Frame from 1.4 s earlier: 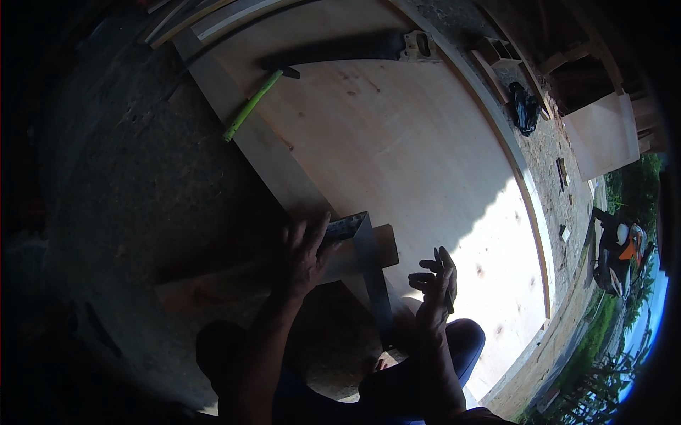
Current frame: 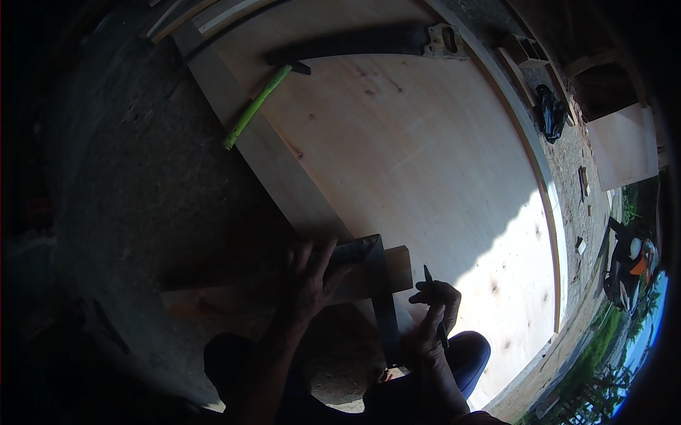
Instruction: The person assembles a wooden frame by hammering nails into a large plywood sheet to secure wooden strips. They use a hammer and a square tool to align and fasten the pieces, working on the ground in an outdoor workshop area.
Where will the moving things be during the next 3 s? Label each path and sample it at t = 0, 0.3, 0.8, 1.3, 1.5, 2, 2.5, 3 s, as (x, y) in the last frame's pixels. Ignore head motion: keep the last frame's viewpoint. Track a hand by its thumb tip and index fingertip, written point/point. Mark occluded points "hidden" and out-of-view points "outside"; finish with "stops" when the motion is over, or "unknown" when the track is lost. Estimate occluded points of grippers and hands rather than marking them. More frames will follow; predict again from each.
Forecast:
metal try square: (379, 276) (380, 277) (380, 276) (378, 281) (380, 281) (517, 243) (488, 288) (453, 276)
short wooden plank: (283, 290) (282, 291) (280, 293) (277, 295) (278, 290) (271, 286) (272, 274) (264, 282)
dark pencil: (436, 306) (422, 306) hidden hidden hidden hidden hidden hidden
left hand: (348, 266)/(333, 238) (348, 267)/(333, 238) (347, 262)/(333, 237) (347, 260)/(334, 234) (351, 256)/(331, 224) (327, 272)/(312, 243) (327, 254)/(313, 243) (327, 260)/(307, 253)
right hand: (439, 304)/(433, 285) (418, 301)/(416, 287) (395, 283)/(396, 272) (402, 332)/(402, 322) (394, 315)/(393, 308) (509, 264)/(507, 255) (473, 311)/(475, 301) (390, 189)/(390, 169)

